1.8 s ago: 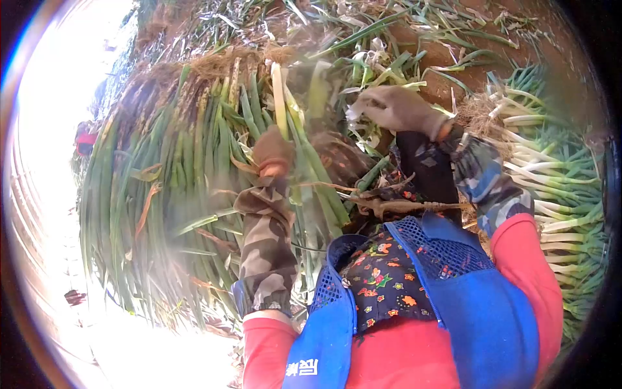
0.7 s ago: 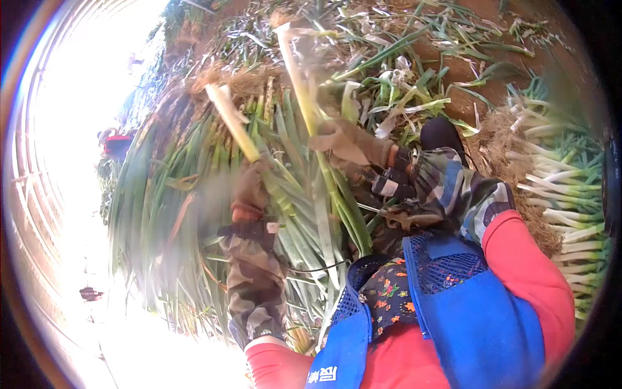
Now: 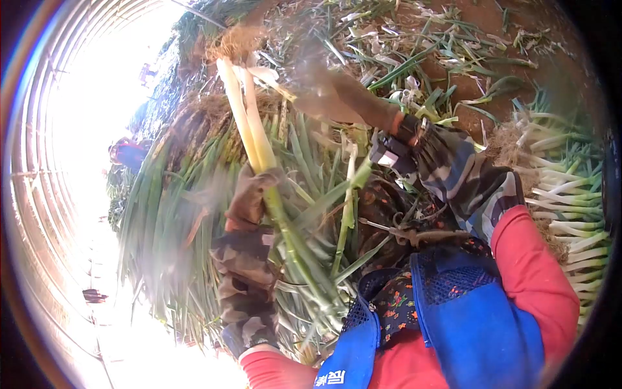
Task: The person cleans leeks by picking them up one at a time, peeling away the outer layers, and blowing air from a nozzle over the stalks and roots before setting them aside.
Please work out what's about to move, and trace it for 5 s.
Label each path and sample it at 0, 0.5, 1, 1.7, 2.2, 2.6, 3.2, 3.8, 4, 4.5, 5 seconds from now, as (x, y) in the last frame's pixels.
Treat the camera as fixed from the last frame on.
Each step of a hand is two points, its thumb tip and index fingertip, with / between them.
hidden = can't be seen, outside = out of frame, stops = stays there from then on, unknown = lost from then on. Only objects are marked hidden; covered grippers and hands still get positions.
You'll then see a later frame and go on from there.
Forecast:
bunch of three peeled leeks: (264, 170) (294, 211) (293, 240) (305, 234) (321, 237) (320, 240) (286, 247) (275, 254) (301, 238) (284, 246) (297, 249)
left hand: (276, 175)/(274, 152) (303, 211)/(305, 192) (304, 244)/(305, 233) (319, 240)/(318, 224) (336, 243)/(331, 231) (335, 249)/(335, 237) (298, 255)/(302, 242) (287, 254)/(291, 245) (305, 243)/(312, 227) (296, 252)/(296, 232) (305, 254)/(312, 235)
right hand: (301, 105)/(300, 71) (341, 75)/(338, 77) (366, 107)/(369, 104) (354, 105)/(352, 108) (313, 152)/(317, 162) (328, 125)/(326, 121) (362, 139)/(373, 135) (287, 145)/(286, 147) (284, 153)/(282, 150) (327, 92)/(336, 81) (303, 143)/(305, 134)

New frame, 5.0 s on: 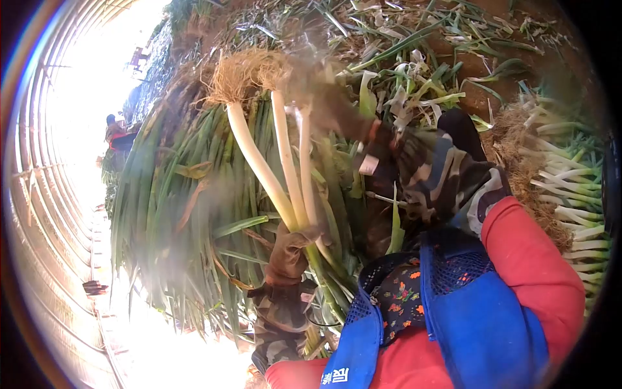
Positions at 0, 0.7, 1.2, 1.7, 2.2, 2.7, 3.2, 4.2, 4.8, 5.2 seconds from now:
bunch of three peeled leeks: (302, 226) (290, 228) (305, 228) (479, 26) (486, 98) (504, 88) (522, 95) (595, 167) hidden hidden
cloth-wrapped air nozzle: (416, 208) (416, 208) (416, 208) (416, 208) (416, 208) (416, 208) (416, 208) (433, 217) (424, 217) (372, 170)
left hand: (312, 231)/(319, 209) (300, 239)/(307, 225) (350, 241)/(351, 203) (304, 239)/(302, 225) (355, 190)/(356, 168) (356, 202)/(361, 187) (373, 199)/(375, 189) (378, 222)/(375, 204) (380, 219)/(375, 204) (354, 199)/(350, 175)
right hand: (305, 109)/(308, 100) (384, 75)/(368, 50) (331, 153)/(318, 153) (491, 32)/(486, 8) (485, 114)/(484, 116) (479, 96)/(473, 101) (498, 95)/(491, 96) (465, 191)/(458, 170) (432, 229)/(430, 204) (392, 179)/(383, 161)

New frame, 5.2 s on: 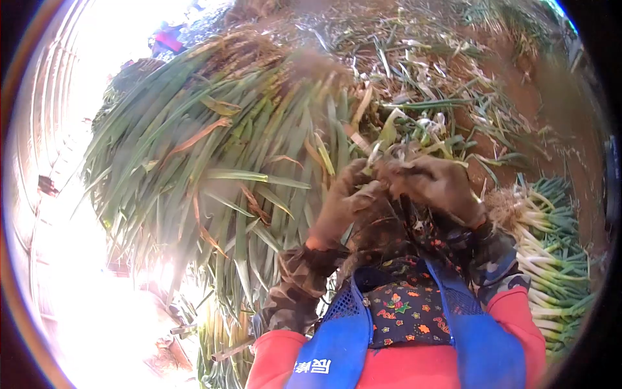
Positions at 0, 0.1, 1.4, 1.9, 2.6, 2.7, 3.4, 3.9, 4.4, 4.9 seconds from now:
cloth-wrapped air nozzle: (391, 173) (376, 187) (400, 148) (380, 163) (361, 156) (359, 162) (352, 159) (344, 157) (363, 138) (345, 156)
pair of slender leeks: hidden hidden hidden hidden (305, 120) (304, 122) (305, 111) (310, 102) (308, 120) (312, 117)
left hand: (376, 183)/(376, 165) (373, 176)/(375, 166) (244, 161)/(243, 155) (333, 225)/(309, 199) (310, 138)/(294, 133) (305, 138)/(294, 133) (298, 116)/(299, 123) (269, 66)/(273, 61) (302, 132)/(293, 129) (299, 121)/(306, 122)
right hand: (411, 179)/(408, 164) (385, 194)/(383, 168) (411, 164)/(397, 153) (396, 183)/(393, 148) (387, 172)/(381, 132) (385, 178)/(378, 140) (378, 173)/(373, 136) (377, 168)/(370, 141) (384, 151)/(382, 131) (373, 172)/(366, 144)

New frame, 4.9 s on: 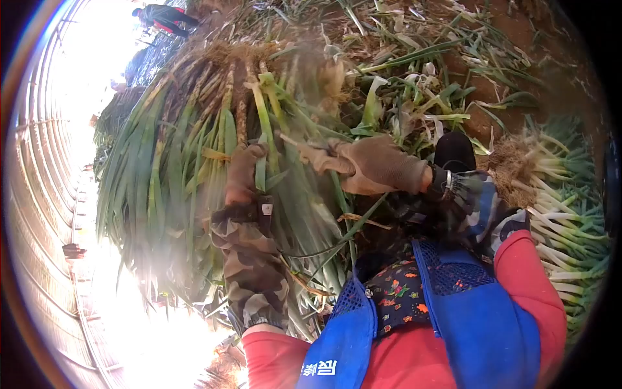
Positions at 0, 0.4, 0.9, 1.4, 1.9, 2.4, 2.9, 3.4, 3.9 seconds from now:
cloth-wrapped air nozzle: (325, 160) (319, 166) (323, 159) (329, 123) (316, 106) (303, 98) (325, 101) (317, 120) (349, 117)
pair of slender leeks: (275, 136) (275, 137) (276, 133) (285, 119) (288, 126) (295, 137) (281, 135) stops
left hand: (264, 146)/(271, 143) (258, 144)/(266, 145) (206, 91)/(212, 86) (299, 125)/(274, 122) (305, 143)/(284, 134) (312, 155)/(291, 143) (304, 145)/(293, 138) (301, 150)/(291, 145) (299, 141)/(291, 133)
right hand: (351, 184)/(339, 150) (349, 189)/(340, 154) (353, 178)/(349, 153) (351, 140)/(355, 124) (334, 116)/(325, 103) (302, 102)/(310, 99) (332, 115)/(327, 92) (333, 127)/(338, 113) (368, 144)/(367, 117)

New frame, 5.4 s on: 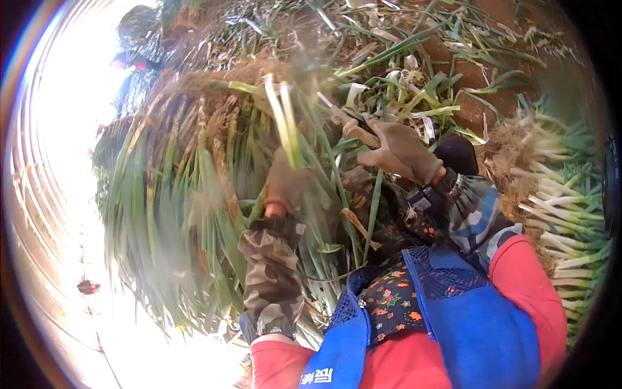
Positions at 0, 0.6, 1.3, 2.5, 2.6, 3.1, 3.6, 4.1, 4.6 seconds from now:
cloth-wrapped air nozzle: (353, 126) (290, 234) (306, 232) (297, 219) (291, 210) (267, 179) (287, 157) (327, 172) (305, 210)
pair of slender leeks: (294, 156) (296, 212) stops
thick leek: (230, 199) (243, 231) (252, 216) (260, 223) (259, 221) (263, 222) (229, 183) (304, 182) (304, 177)
leek with yellowed leaf: hidden hidden hidden (178, 211) (178, 211) (178, 211) (178, 211) (178, 211) (197, 182)
left hand: (313, 163)/(301, 146) (266, 250)/(245, 243) (269, 229)/(254, 225) (286, 237)/(260, 228) (285, 238)/(259, 227) (287, 243)/(262, 228) (249, 203)/(237, 191) (306, 207)/(292, 191) (224, 164)/(212, 167)
right hand: (363, 156)/(370, 119) (320, 245)/(305, 210) (329, 255)/(316, 215) (325, 239)/(312, 199) (315, 227)/(305, 190) (276, 194)/(280, 165) (310, 194)/(315, 157) (344, 205)/(336, 159) (334, 239)/(323, 192)

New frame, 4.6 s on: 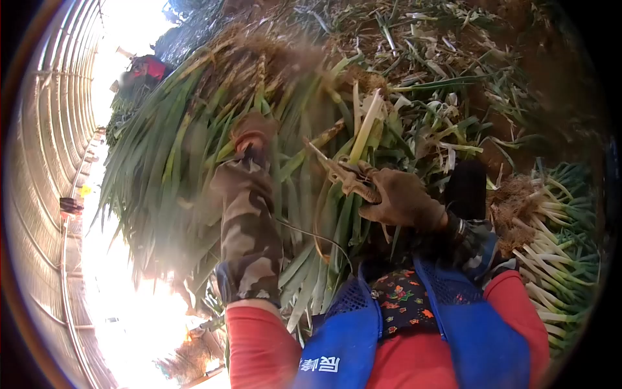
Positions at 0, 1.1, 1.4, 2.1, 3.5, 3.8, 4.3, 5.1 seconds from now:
cloth-wrapped air nozzle: (347, 178) (336, 166) (338, 171) (321, 145) (359, 190) (343, 202) (352, 192) (340, 190)
leek with yellowed leaf: (258, 115) (293, 149) (288, 162) (292, 174) (331, 174) stops
leek with brown-spotted stalk: (299, 159) (299, 159) (299, 159) (299, 159) (288, 170) (268, 175) (225, 206) (294, 145)
left hand: (273, 120)/(258, 119) (299, 167)/(290, 162) (298, 178)/(286, 173) (309, 209)/(296, 196) (304, 189)/(301, 178) (281, 181)/(278, 174) (215, 243)/(207, 240) (295, 169)/(285, 166)
right hand: (366, 211)/(366, 168) (355, 195)/(361, 166) (352, 198)/(355, 157) (333, 176)/(341, 140) (371, 216)/(370, 181) (360, 231)/(355, 187) (369, 221)/(365, 178) (361, 221)/(359, 180)

